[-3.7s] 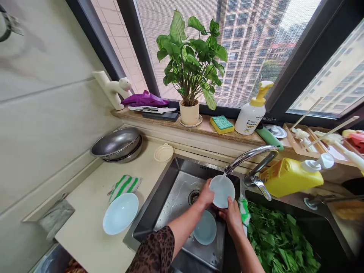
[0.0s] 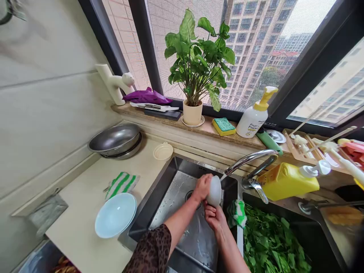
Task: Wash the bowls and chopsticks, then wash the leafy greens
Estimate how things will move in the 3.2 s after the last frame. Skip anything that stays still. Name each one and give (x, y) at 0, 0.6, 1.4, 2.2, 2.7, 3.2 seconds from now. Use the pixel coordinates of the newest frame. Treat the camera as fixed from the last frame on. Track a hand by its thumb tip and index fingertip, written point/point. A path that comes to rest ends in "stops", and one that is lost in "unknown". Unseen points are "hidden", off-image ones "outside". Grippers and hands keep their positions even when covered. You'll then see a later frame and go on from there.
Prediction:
light blue bowl: (214, 191) (213, 189) (215, 185) (218, 189) (212, 184) (205, 183)
left hand: (212, 176)/(214, 177) (211, 185)/(209, 184) (219, 187)/(217, 185) (215, 196)/(210, 183) (209, 193)/(205, 179) (198, 190)/(201, 180)
right hand: (208, 202)/(208, 199) (219, 194)/(218, 189) (217, 202)/(223, 186) (222, 195)/(225, 183) (246, 192)/(259, 182) (247, 199)/(258, 188)

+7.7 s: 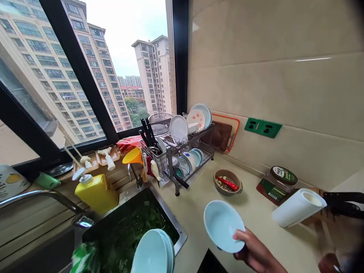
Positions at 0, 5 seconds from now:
right hand: (233, 235)/(231, 229) (203, 144)/(202, 141)

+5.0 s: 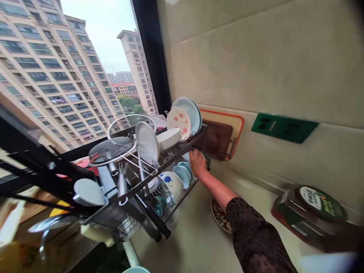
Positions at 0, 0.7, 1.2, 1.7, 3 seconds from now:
light blue bowl: (188, 157) (195, 158) (193, 163) (193, 163) hidden
light blue bowl: hidden hidden hidden outside (197, 161)
right hand: (193, 157)/(191, 152) (195, 159)/(194, 157) (192, 171)/(193, 161) outside/(199, 258) (207, 167)/(203, 155)

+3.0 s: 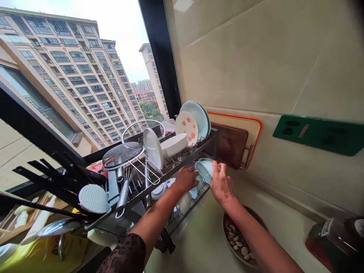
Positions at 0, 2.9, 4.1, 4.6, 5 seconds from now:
right hand: (217, 177)/(213, 163) outside unknown

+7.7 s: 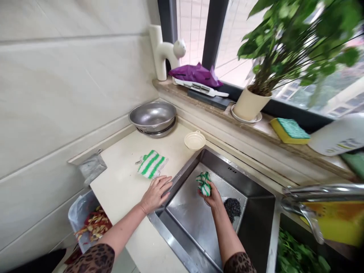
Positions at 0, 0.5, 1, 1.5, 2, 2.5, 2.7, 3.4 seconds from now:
green and white striped dishcloth: (204, 184) (201, 237) (218, 255) (220, 249) (216, 224) (213, 215) (215, 213) (201, 228)
left hand: (168, 192)/(173, 184) (202, 213)/(216, 219) (234, 265)/(232, 245) (203, 245)/(228, 206) (232, 243)/(237, 214) (220, 202)/(216, 206) (215, 197)/(212, 201) (183, 240)/(192, 215)
right hand: (205, 180)/(202, 178) (205, 236)/(202, 223) (230, 236)/(217, 243) (213, 269)/(211, 258) (201, 234)/(211, 240) unknown

